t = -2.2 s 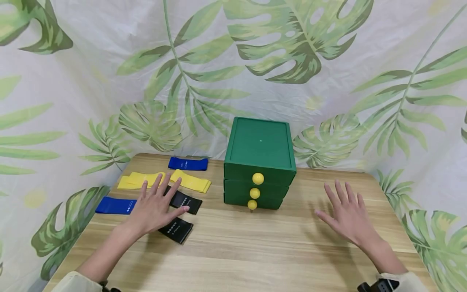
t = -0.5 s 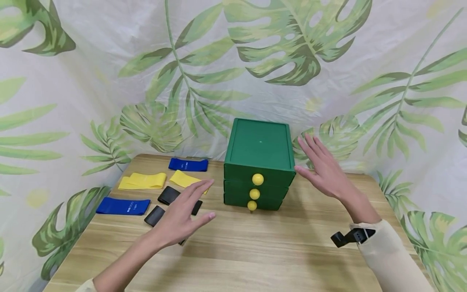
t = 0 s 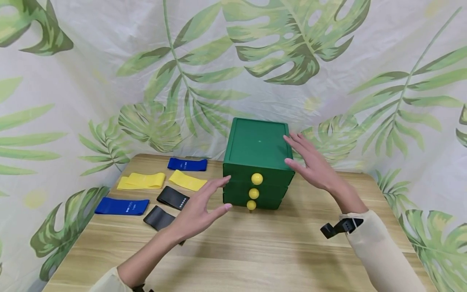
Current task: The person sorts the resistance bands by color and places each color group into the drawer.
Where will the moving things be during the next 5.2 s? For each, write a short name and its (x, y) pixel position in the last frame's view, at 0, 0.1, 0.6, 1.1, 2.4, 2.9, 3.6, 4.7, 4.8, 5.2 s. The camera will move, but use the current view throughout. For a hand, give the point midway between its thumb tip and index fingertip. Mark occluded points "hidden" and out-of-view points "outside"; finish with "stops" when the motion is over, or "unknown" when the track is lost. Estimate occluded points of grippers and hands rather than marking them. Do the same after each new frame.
green drawer with yellow knob: (258, 174) (258, 174) (258, 174) (258, 174) (259, 176) (258, 182) (258, 194) (258, 198) stops
left hand: (223, 190) (226, 190) (239, 186) (248, 183) (251, 184) (251, 193) (251, 209) (237, 224) (233, 229) (215, 238)
right hand: (275, 148) (274, 147) (265, 147) (262, 150) stops

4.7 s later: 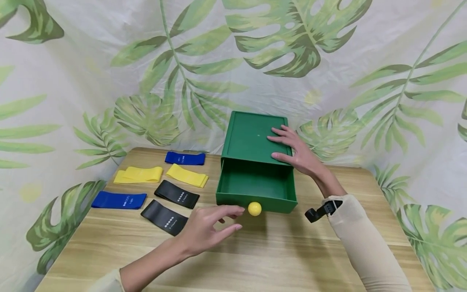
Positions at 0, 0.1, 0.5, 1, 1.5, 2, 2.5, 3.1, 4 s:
black resistance band: (165, 218) (165, 218) (165, 218) (165, 218) (165, 218) (175, 223) (176, 219) (175, 212) (175, 205)
left hand: (235, 218) (230, 223) (212, 232) (192, 224) (181, 228) (180, 227) (180, 225) (179, 214) (170, 196)

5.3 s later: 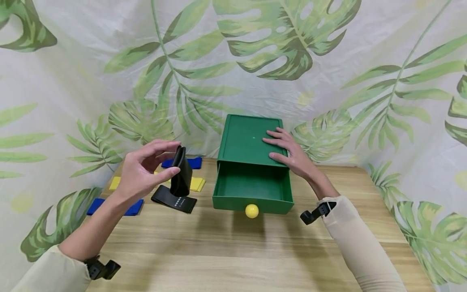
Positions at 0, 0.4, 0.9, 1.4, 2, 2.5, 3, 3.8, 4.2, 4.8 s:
black resistance band: (181, 173) (191, 165) (209, 160) (227, 165) (236, 173) (243, 179) (251, 188) stops
left hand: (172, 158) (184, 147) (204, 138) (226, 145) (240, 164) (249, 172) (251, 175) (229, 168) (210, 165) (187, 176)

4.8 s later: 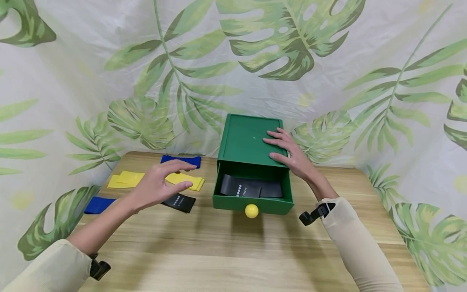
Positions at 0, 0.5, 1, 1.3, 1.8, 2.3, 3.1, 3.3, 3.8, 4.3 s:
black resistance band: (178, 202) (178, 202) (178, 202) (178, 202) (180, 202) (181, 202) (180, 199) (178, 198) (175, 193) (178, 194)
left hand: (186, 176) (182, 190) (180, 197) (179, 200) (182, 203) (184, 204) (183, 200) (181, 196) (177, 188) (173, 182)

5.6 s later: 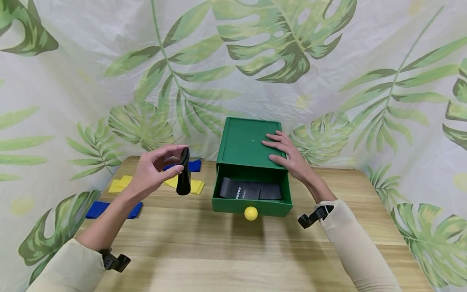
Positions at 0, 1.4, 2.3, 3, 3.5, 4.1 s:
black resistance band: (184, 172) (217, 162) (235, 172) (248, 189) stops
left hand: (177, 158) (222, 146) (245, 170) (251, 175) (241, 177) (234, 195)

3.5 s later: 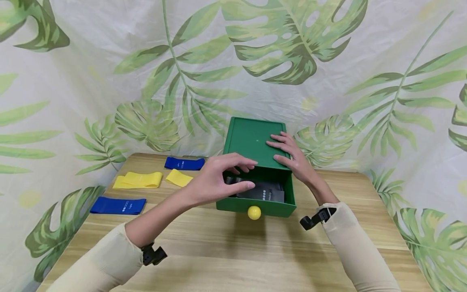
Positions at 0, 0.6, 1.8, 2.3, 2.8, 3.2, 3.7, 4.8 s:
green drawer with yellow knob: (255, 203) (255, 203) (255, 203) (256, 202) (256, 197) (256, 190) (256, 182) (256, 173)
left hand: (246, 176) (238, 194) (246, 219) (247, 214) (247, 206) (248, 198) (248, 189) (248, 178)

